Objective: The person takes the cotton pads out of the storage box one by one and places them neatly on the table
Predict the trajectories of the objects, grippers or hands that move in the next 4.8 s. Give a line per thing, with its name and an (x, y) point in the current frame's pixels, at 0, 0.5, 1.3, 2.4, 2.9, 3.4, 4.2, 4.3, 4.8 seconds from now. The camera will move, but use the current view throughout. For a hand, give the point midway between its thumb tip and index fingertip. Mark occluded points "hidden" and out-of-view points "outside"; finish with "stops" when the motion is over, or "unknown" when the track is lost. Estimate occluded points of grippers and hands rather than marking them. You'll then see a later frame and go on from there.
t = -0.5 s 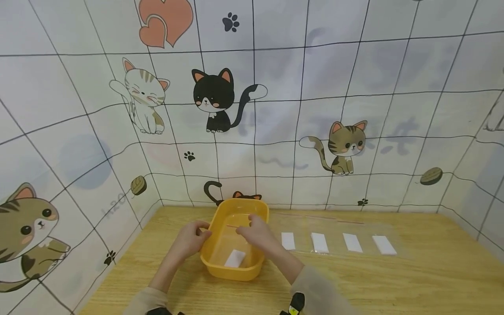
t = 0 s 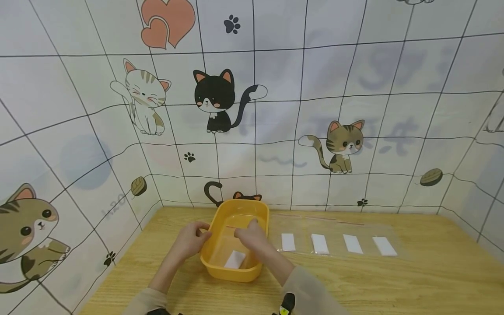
clear zip bag with white cotton pad: (236, 250) (236, 251) (234, 249) (230, 241) (235, 234) (240, 226) (268, 225) (271, 227) (284, 233)
right hand: (249, 227) (252, 228) (245, 236) (239, 220) (240, 212) (246, 203) (275, 201) (277, 202) (291, 209)

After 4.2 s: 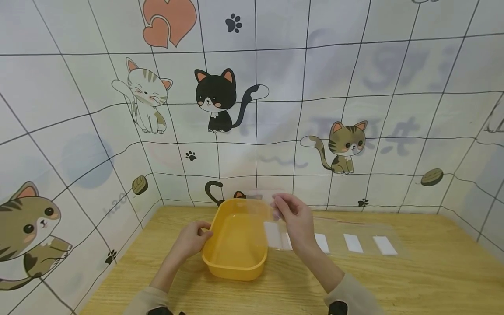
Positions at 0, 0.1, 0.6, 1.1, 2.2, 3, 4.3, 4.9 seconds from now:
clear zip bag with white cotton pad: (270, 223) (273, 225) (286, 231) (302, 241) (306, 263) (315, 279) (322, 289) (322, 289)
right hand: (277, 199) (279, 201) (293, 207) (307, 216) (312, 238) (328, 251) (333, 265) unknown

